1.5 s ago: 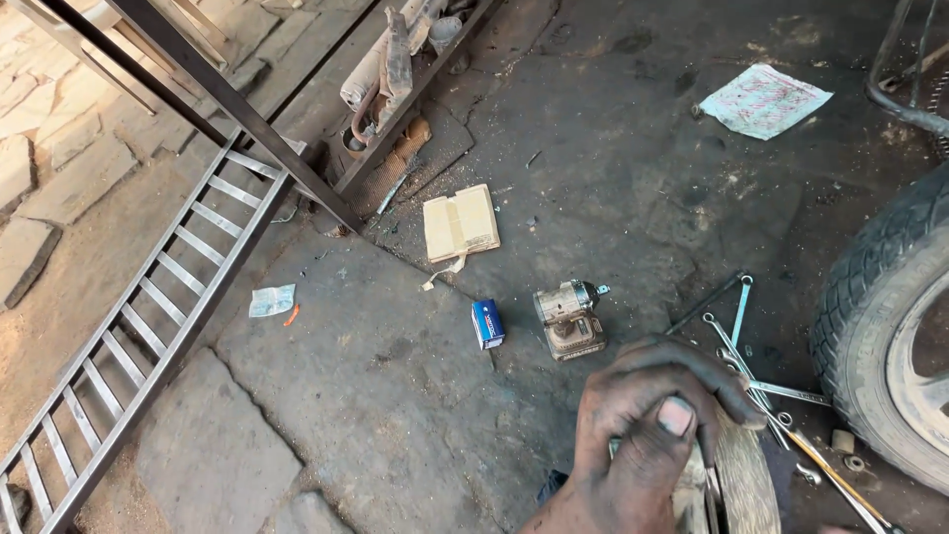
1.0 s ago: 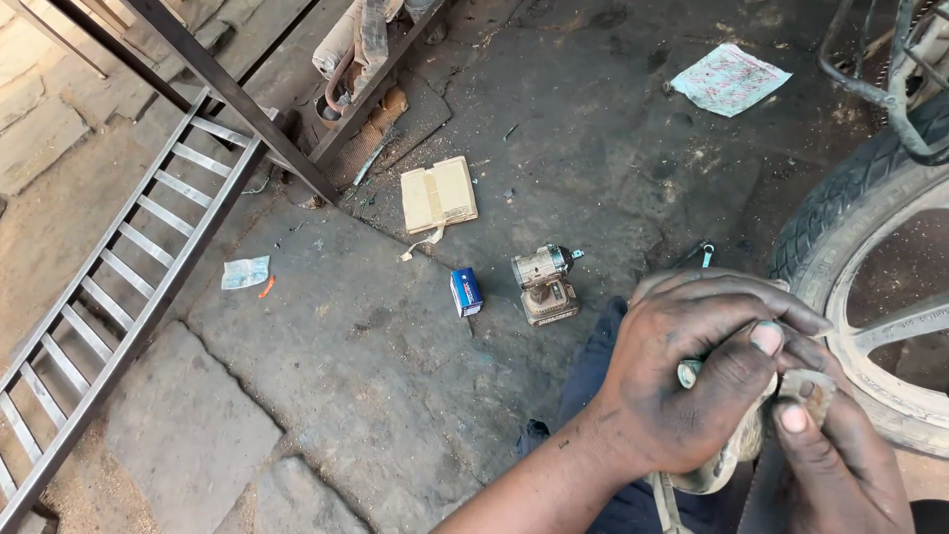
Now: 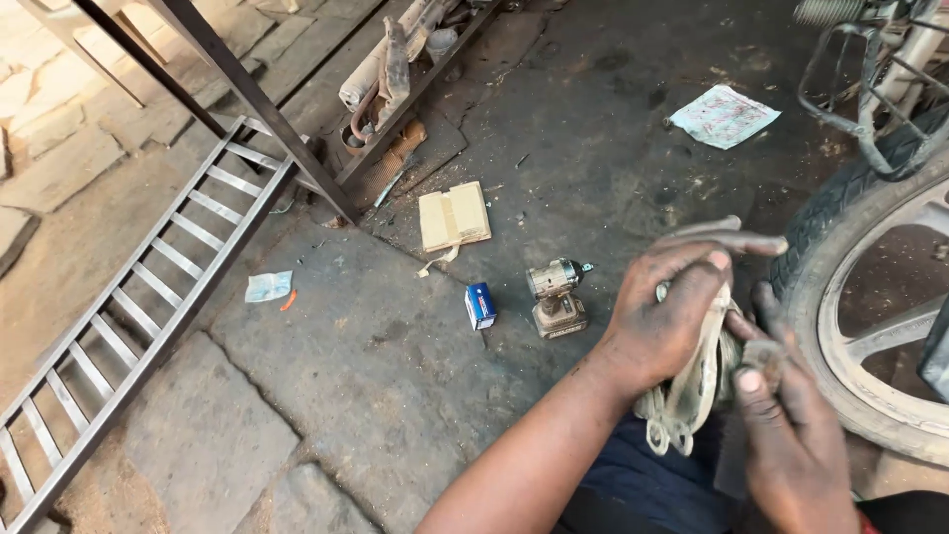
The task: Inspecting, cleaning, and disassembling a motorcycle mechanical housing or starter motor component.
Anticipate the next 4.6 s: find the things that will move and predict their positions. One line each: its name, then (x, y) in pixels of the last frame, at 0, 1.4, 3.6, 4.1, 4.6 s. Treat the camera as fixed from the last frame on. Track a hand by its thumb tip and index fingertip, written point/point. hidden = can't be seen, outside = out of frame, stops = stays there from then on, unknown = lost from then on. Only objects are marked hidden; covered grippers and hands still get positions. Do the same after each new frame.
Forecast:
drum brake panel with shoes and lever arm: (700, 371) (720, 436) hidden (766, 361) (727, 370)
wide hacksaw blade piece: (743, 420) (754, 467) hidden (799, 345) (756, 394)
left hand: (722, 265)/(752, 284) (805, 386)/(762, 374) unknown
right hand: (743, 369)/(733, 329) (750, 354)/(733, 306) unknown

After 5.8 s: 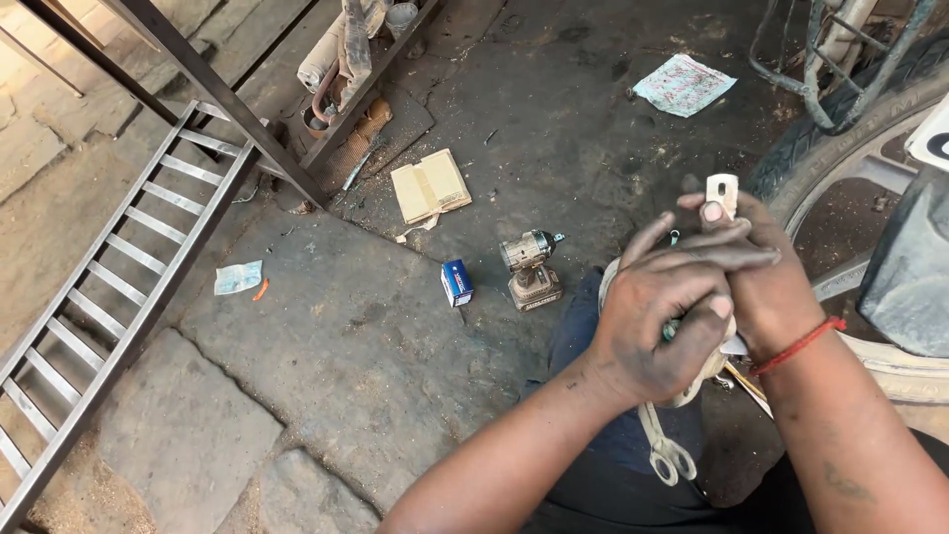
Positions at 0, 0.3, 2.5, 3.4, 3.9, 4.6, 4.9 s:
drum brake panel with shoes and lever arm: (685, 363) (679, 357) (672, 239) (695, 304) (694, 311) (686, 305) (686, 295)
wide hacksaw blade piece: (725, 245) (710, 297) hidden (730, 322) (727, 327) (726, 336) (693, 354)
left hand: (711, 302)/(702, 320) (702, 293)/(698, 312) (638, 177)/(658, 208) (699, 218)/(708, 240) (704, 229)/(718, 248) (675, 214)/(709, 206) (682, 220)/(722, 221)
right hand: (711, 227)/(697, 203) (689, 252)/(675, 222) unknown

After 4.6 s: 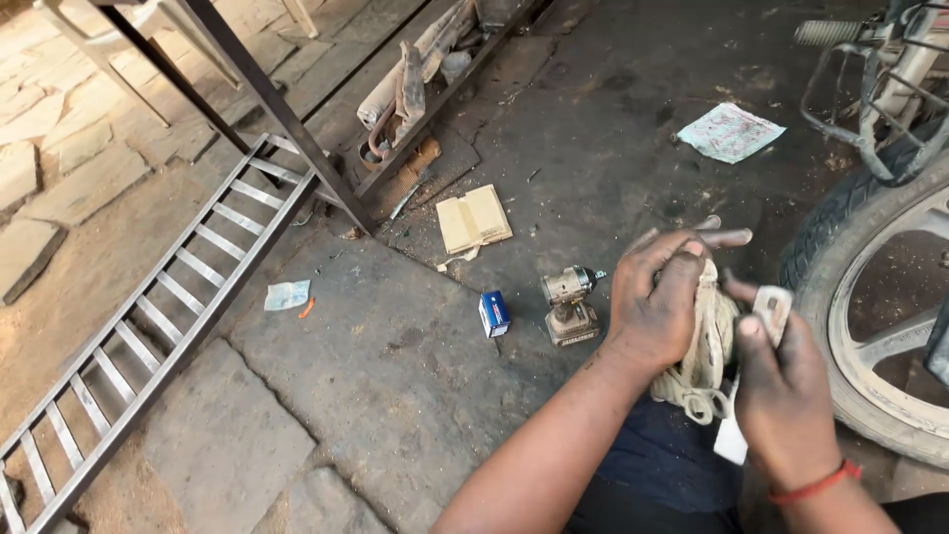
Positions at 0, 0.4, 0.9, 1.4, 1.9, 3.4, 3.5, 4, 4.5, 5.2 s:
drum brake panel with shoes and lever arm: (706, 341) (706, 331) (672, 354) (697, 395) (698, 366) (688, 368) (690, 373) (698, 396) (719, 402) (704, 375)
wide hacksaw blade piece: (749, 377) (717, 395) (751, 367) (747, 362) (732, 354) (772, 399) (759, 389) (736, 405) (741, 380) (705, 364)
left hand: (698, 251)/(734, 246) (705, 257)/(747, 261) (663, 344)/(654, 266) (706, 389)/(710, 355) (711, 396)/(732, 325) (708, 411)/(688, 295) (710, 423)/(692, 303) (734, 464)/(696, 325) (754, 464)/(723, 325) (721, 416)/(708, 296)
right hand: (748, 316)/(738, 288) (732, 342)/(724, 305) (735, 303)/(708, 290) (724, 299)/(700, 291) (729, 299)/(702, 282) (774, 363)/(744, 324) (757, 350)/(728, 313) (711, 345)/(728, 299) (750, 410)/(740, 338) (729, 445)/(708, 363)

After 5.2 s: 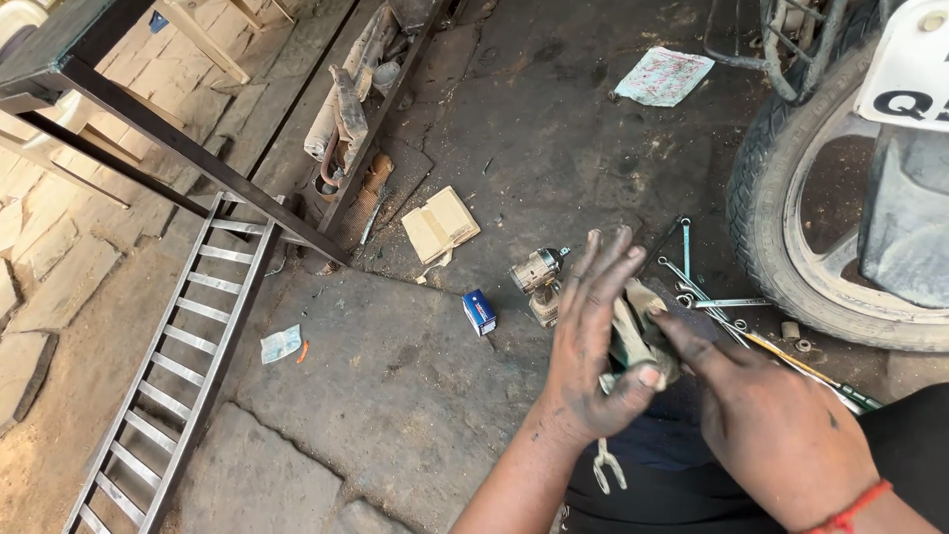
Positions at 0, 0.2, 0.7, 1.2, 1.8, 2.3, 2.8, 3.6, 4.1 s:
drum brake panel with shoes and lever arm: (641, 334) (639, 343) (673, 371) (682, 381) (705, 394) (693, 385) (693, 396) (707, 400) (678, 389)
wide hacksaw blade piece: (663, 319) (666, 327) hidden hidden hidden (758, 382) (733, 405) (736, 413) (719, 404)
left hand: (659, 369)/(630, 259) (661, 380)/(634, 273) (713, 416)/(675, 305) (726, 430)/(683, 316) (760, 436)/(718, 309) (739, 454)/(706, 339) (743, 450)/(705, 330) (747, 442)/(712, 329) (717, 435)/(682, 318)
right hand: (704, 390)/(665, 317) (696, 379)/(663, 300) (730, 411)/(692, 311) (743, 395)/(722, 316) (753, 420)/(723, 329) (737, 357)/(737, 312) (714, 371)/(708, 325) (713, 358)/(709, 315) (696, 368)/(699, 327)

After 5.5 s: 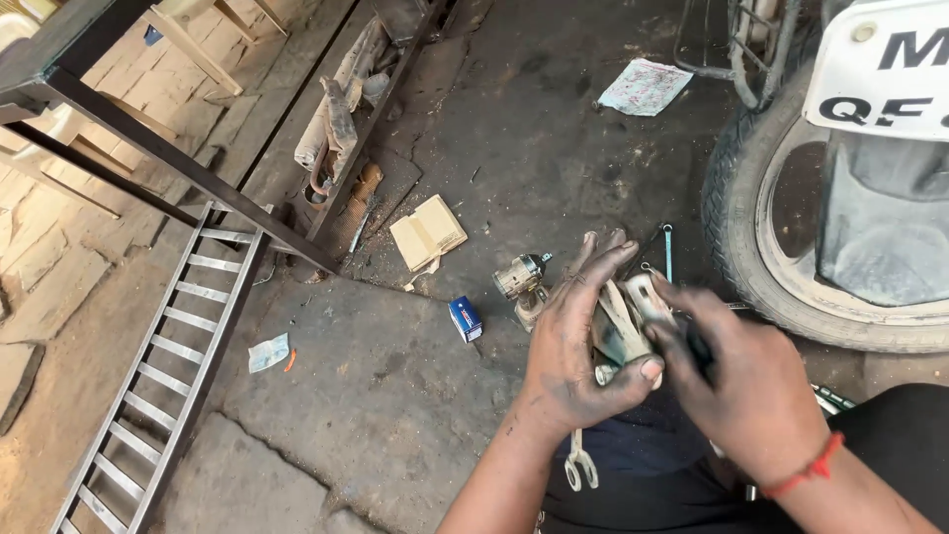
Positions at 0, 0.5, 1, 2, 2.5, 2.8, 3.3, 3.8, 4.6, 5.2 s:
drum brake panel with shoes and lever arm: (623, 334) (599, 326) (611, 323) (593, 301) (595, 301) (580, 290) (589, 284) (590, 291) (585, 278) (595, 272)
wide hacksaw blade piece: (675, 349) (664, 369) (675, 318) (673, 321) (672, 323) (634, 311) (642, 302) (659, 304) (639, 281) (663, 315)
left hand: (663, 366)/(620, 258) (616, 341)/(594, 244) (629, 311)/(606, 231) (554, 234)/(601, 241) (559, 220)/(614, 222) (546, 212)/(599, 216) (559, 204)/(606, 208) (570, 218)/(608, 207) (550, 200)/(590, 188) (550, 186)/(599, 189)
right hand: (658, 350)/(664, 301) (646, 371)/(655, 315) (689, 341)/(645, 280) (658, 369)/(644, 313) (661, 269)/(640, 259) (623, 258)/(607, 237) (611, 250)/(610, 219) (610, 225)/(607, 214) (600, 237)/(600, 207) (639, 277)/(632, 234)

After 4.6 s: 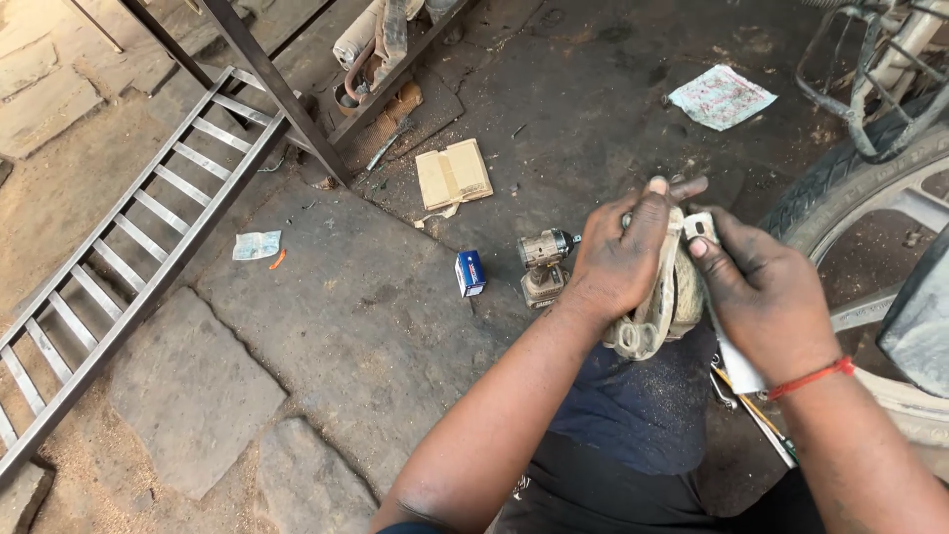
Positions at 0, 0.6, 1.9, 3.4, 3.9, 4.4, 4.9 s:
drum brake panel with shoes and lever arm: (670, 289) (679, 285) (676, 284) (700, 358) (696, 363) (699, 391) (713, 382)
wide hacksaw blade piece: (722, 309) (742, 354) hidden hidden hidden hidden hidden
left hand: (667, 193)/(709, 192) (670, 177)/(713, 195) (688, 193)/(722, 187) (725, 349)/(746, 249) (708, 339)/(728, 230) (730, 367)/(753, 254) (726, 377)/(762, 272)
right hand: (697, 249)/(704, 216) (729, 306)/(737, 257) (707, 295)/(711, 231) (727, 344)/(711, 283) (718, 347)/(698, 288) (737, 381)/(703, 300) (762, 377)/(711, 301)

